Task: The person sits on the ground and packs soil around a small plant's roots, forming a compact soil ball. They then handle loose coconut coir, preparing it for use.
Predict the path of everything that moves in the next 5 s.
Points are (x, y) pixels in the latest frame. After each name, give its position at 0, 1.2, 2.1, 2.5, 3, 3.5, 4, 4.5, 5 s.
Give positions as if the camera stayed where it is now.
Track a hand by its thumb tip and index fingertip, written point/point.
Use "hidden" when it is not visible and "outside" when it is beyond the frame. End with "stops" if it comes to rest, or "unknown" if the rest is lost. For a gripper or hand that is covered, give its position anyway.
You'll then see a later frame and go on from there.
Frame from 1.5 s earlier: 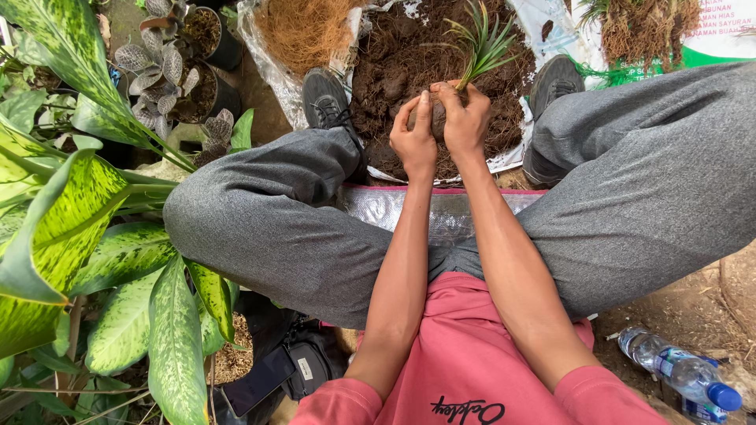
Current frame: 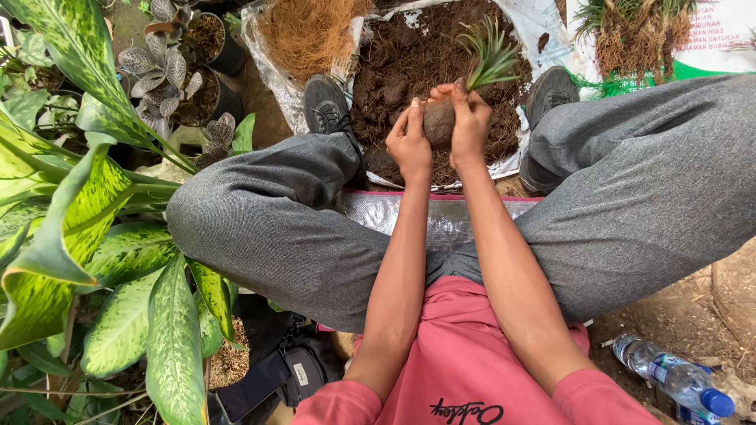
soil ball with small spiky green plant: (439, 120) (443, 117) (422, 112) (426, 114) (431, 117) (429, 116) (435, 116) stops
left hand: (414, 105)/(418, 100) (442, 104)/(446, 100) (398, 104)/(412, 82) (405, 101)/(420, 86) (410, 108)/(422, 94) (402, 105)/(415, 93) (402, 104)/(424, 85) (414, 104)/(428, 94) (411, 109)/(422, 96)
right hand: (460, 84)/(443, 90) (447, 105)/(441, 89) (405, 119)/(424, 98) (419, 125)/(431, 94) (424, 113)/(434, 95) (408, 112)/(434, 97) (423, 103)/(441, 95) (428, 102)/(440, 94) (429, 100)/(439, 93)

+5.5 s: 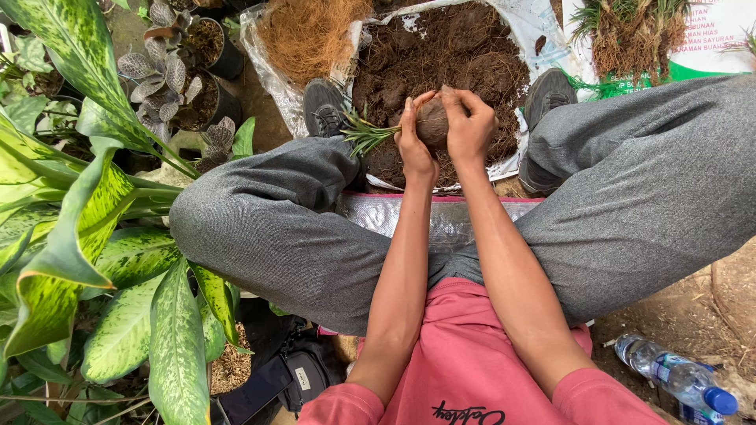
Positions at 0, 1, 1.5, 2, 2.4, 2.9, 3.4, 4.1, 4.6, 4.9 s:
left hand: (406, 108)/(430, 94) (418, 101)/(430, 78) (407, 105)/(428, 83) (405, 102)/(414, 81) (395, 102)/(419, 83) (400, 104)/(417, 84) (406, 104)/(420, 84) (415, 105)/(425, 85) (425, 105)/(430, 83) (423, 106)/(428, 88)
right hand: (448, 93)/(445, 93) (459, 82)/(445, 95) (466, 80)/(448, 91) (457, 81)/(450, 88) (411, 109)/(439, 96) (409, 111)/(435, 96) (422, 105)/(439, 92) (420, 103)/(439, 96) (438, 104)/(444, 94) (431, 99)/(440, 94)

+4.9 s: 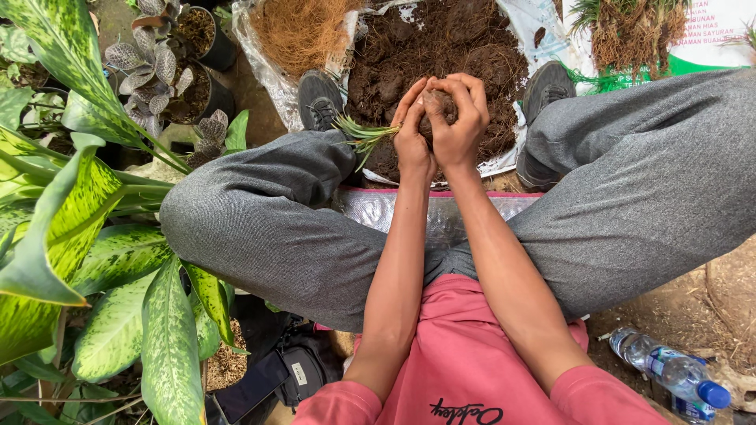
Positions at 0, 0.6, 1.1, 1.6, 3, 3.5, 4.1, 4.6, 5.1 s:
left hand: (420, 101)/(425, 83) (414, 99)/(427, 88) (412, 97)/(426, 78) (413, 100)/(423, 88) (403, 103)/(412, 80) (403, 100)/(413, 82) (402, 100)/(407, 83) (403, 98)/(414, 83) (382, 105)/(412, 83)
right hand: (428, 94)/(437, 89) (437, 91)/(441, 83) (434, 94)/(445, 83) (426, 99)/(435, 89) (414, 100)/(433, 85) (414, 98)/(434, 87) (417, 98)/(429, 90) (429, 90)/(440, 84) (407, 101)/(435, 87)

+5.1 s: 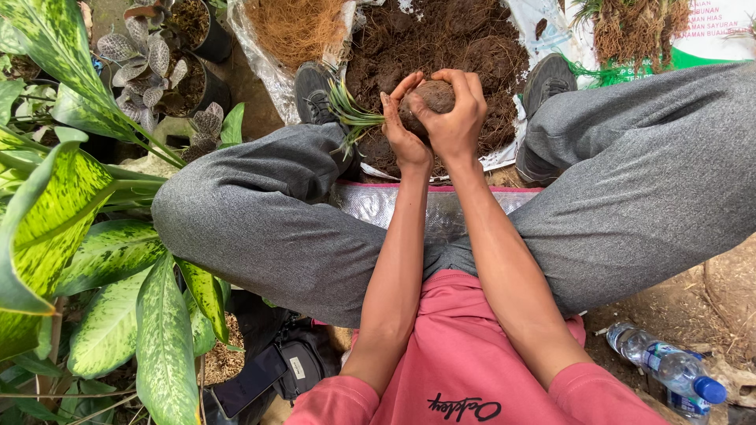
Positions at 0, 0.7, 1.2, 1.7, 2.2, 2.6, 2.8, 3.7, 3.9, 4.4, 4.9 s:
soil ball with small spiky green plant: (429, 103) (437, 102) (429, 106) (429, 107) (451, 106) (444, 106) (446, 105) (429, 108) (424, 107) (434, 100) (422, 100)
left hand: (382, 99)/(413, 76) (413, 96)/(423, 81) (406, 100)/(417, 84) (394, 100)/(408, 73) (434, 96)/(445, 82) (414, 98)/(425, 66) (423, 98)/(424, 67) (401, 94)/(406, 81) (392, 100)/(405, 81) (401, 101)/(412, 75) (382, 101)/(401, 74)
right hand: (408, 94)/(436, 81) (433, 83)/(443, 77) (435, 85)/(439, 81) (459, 70)/(440, 78) (480, 69)/(460, 76) (478, 72)/(458, 77) (478, 72)/(459, 76) (455, 76)/(445, 79) (445, 76)/(437, 79) (416, 87)/(442, 80) (400, 109)/(431, 80)

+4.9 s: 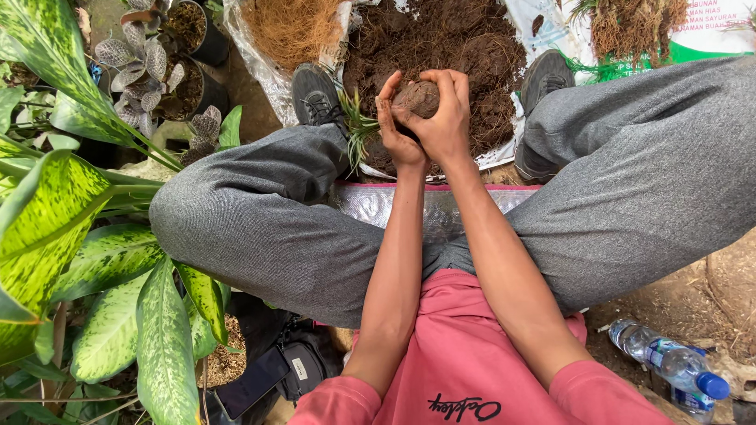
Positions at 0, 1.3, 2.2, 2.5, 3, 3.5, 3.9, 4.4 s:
left hand: (376, 104)/(396, 76) (404, 96)/(414, 81) (392, 94)/(405, 81) (396, 95)/(403, 81) (405, 101)/(410, 83) (406, 101)/(407, 87) (407, 102)/(408, 85) (376, 110)/(403, 79)
right hand: (395, 111)/(426, 81) (423, 91)/(433, 86) (411, 93)/(426, 84) (415, 95)/(423, 84) (428, 92)/(433, 82) (440, 84)/(436, 81) (445, 80)/(435, 80) (409, 97)/(431, 75)

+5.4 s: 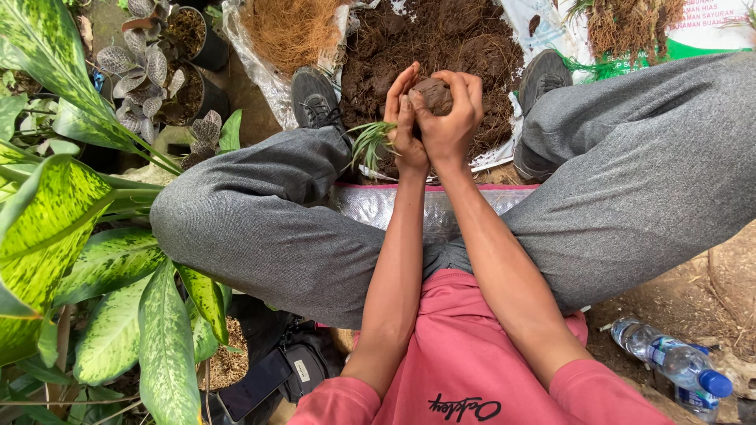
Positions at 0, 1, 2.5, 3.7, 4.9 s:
soil ball with small spiky green plant: (430, 99) (427, 102) (431, 102) (427, 102) (413, 106)
left hand: (405, 103)/(409, 70) (398, 107)/(421, 78) (417, 96)/(421, 79) (407, 105)/(415, 79) (378, 106)/(389, 75)
right hand: (411, 94)/(436, 81) (427, 81)/(436, 75) (431, 82)/(440, 70) (453, 74)/(440, 77) (403, 94)/(418, 78)

